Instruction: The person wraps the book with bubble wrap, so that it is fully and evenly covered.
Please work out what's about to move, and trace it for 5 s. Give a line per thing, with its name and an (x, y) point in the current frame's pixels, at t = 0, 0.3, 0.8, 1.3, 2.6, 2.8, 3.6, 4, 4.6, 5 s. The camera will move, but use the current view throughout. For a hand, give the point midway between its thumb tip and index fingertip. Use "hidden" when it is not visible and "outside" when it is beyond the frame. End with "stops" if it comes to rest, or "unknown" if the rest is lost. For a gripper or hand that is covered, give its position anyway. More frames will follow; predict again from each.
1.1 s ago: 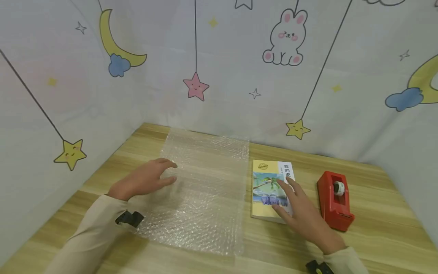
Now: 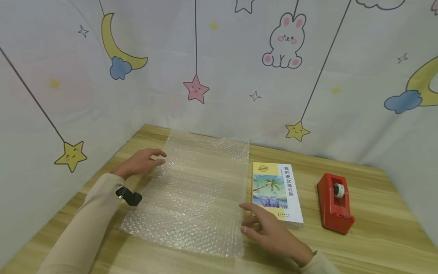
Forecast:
left hand: (164, 159) (164, 159) (159, 164) (155, 172) (181, 159) (186, 158) (209, 159) (227, 161) (245, 159) (257, 164)
right hand: (236, 214) (228, 226) (235, 219) (244, 210) (257, 196) (261, 194) (277, 190) (281, 190) (282, 194) (284, 196)

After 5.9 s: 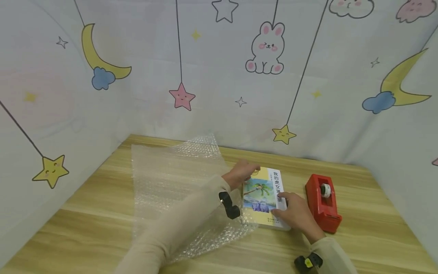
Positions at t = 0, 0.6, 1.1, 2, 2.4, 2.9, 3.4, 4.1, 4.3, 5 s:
yellow and white paperback book: (265, 196) (267, 192) (269, 190) (265, 182) (252, 181) (238, 183) (223, 182) (205, 183) (200, 182) (190, 181)
left hand: (254, 169) (263, 168) (256, 169) (247, 163) (235, 164) (220, 168) (204, 169) (187, 172) (182, 171) (173, 171)
right hand: (270, 202) (272, 202) (274, 198) (272, 187) (261, 186) (251, 190) (237, 190) (219, 191) (212, 192) (200, 193)

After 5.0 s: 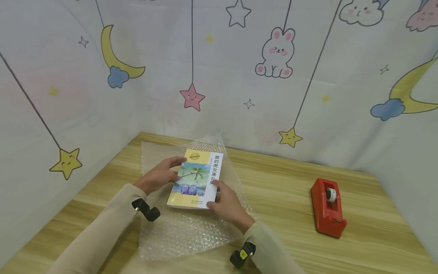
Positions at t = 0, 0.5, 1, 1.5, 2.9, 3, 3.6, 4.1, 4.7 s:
clear bubble wrap sheet: (194, 196) (194, 196) (194, 196) (194, 196) (194, 196) (194, 196) (193, 198) (193, 195) (192, 182)
left hand: (181, 168) (179, 169) (181, 172) (178, 178) (174, 179) (174, 179) (174, 179) (172, 179) (170, 179)
right hand: (207, 191) (203, 190) (203, 192) (202, 193) (185, 247) (184, 245) (187, 235) (195, 225) (201, 204)

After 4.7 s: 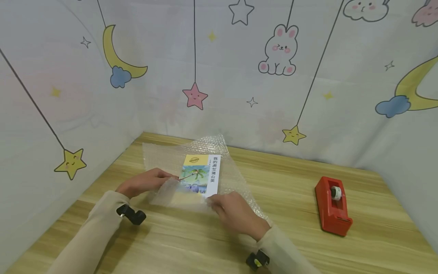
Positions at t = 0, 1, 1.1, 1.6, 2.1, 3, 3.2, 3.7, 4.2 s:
left hand: (174, 179) (174, 178) (174, 179) (175, 185) (179, 180) (187, 156) (190, 149) (193, 142) (192, 142)
right hand: (206, 203) (212, 185) (212, 185) (214, 185) (203, 190) stops

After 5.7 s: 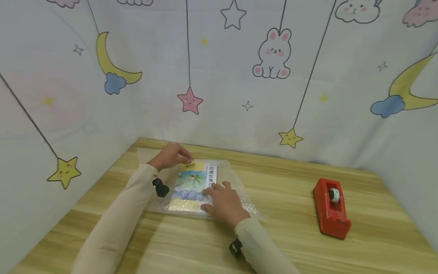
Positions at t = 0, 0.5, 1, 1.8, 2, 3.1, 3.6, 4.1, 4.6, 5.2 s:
clear bubble wrap sheet: (194, 185) (194, 186) (194, 186) (194, 186) (194, 186) (194, 186) (194, 185) (196, 186) (202, 187) (203, 188)
left hand: (189, 160) (190, 170) (188, 173) (185, 171) (178, 162) (149, 162) (151, 156) (165, 152) (188, 157) (201, 172)

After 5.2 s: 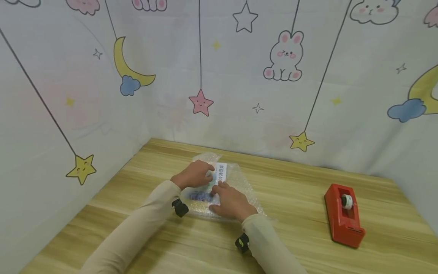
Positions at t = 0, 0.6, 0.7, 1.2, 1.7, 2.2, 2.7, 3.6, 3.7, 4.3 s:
left hand: (210, 173) (204, 176) (201, 179) (201, 186) stops
right hand: (207, 201) (207, 201) (208, 201) (208, 200) (212, 196) (252, 200) (258, 205) (230, 202) (230, 199) (214, 195)

